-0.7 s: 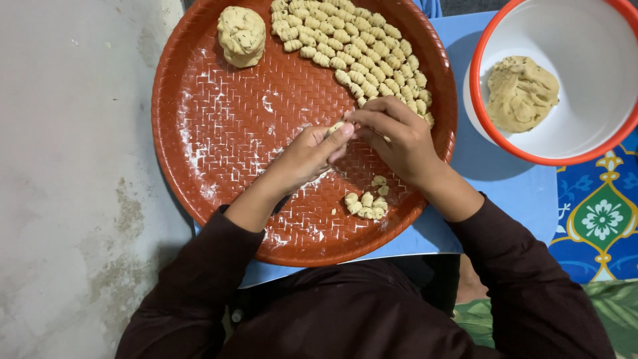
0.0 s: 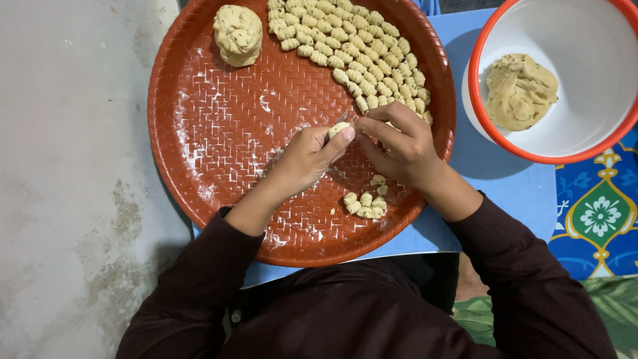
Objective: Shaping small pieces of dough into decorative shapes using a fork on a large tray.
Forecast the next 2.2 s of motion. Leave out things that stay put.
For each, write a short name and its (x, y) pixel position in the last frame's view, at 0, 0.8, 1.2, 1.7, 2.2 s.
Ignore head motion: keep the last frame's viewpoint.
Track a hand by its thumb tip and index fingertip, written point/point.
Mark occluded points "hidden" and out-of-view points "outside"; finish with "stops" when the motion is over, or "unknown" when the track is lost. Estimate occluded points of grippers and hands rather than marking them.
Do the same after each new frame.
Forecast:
small flattened dough piece: (339, 129) (325, 112) (335, 117) (344, 125) (354, 134)
left hand: (350, 131)/(331, 168) (326, 112)/(323, 144) (327, 115)/(334, 144) (348, 143)/(341, 170) (343, 137)/(343, 168)
right hand: (361, 125)/(355, 124) (378, 157)/(375, 172) (365, 161)/(372, 168) (351, 133)/(355, 124) (343, 150)/(346, 126)

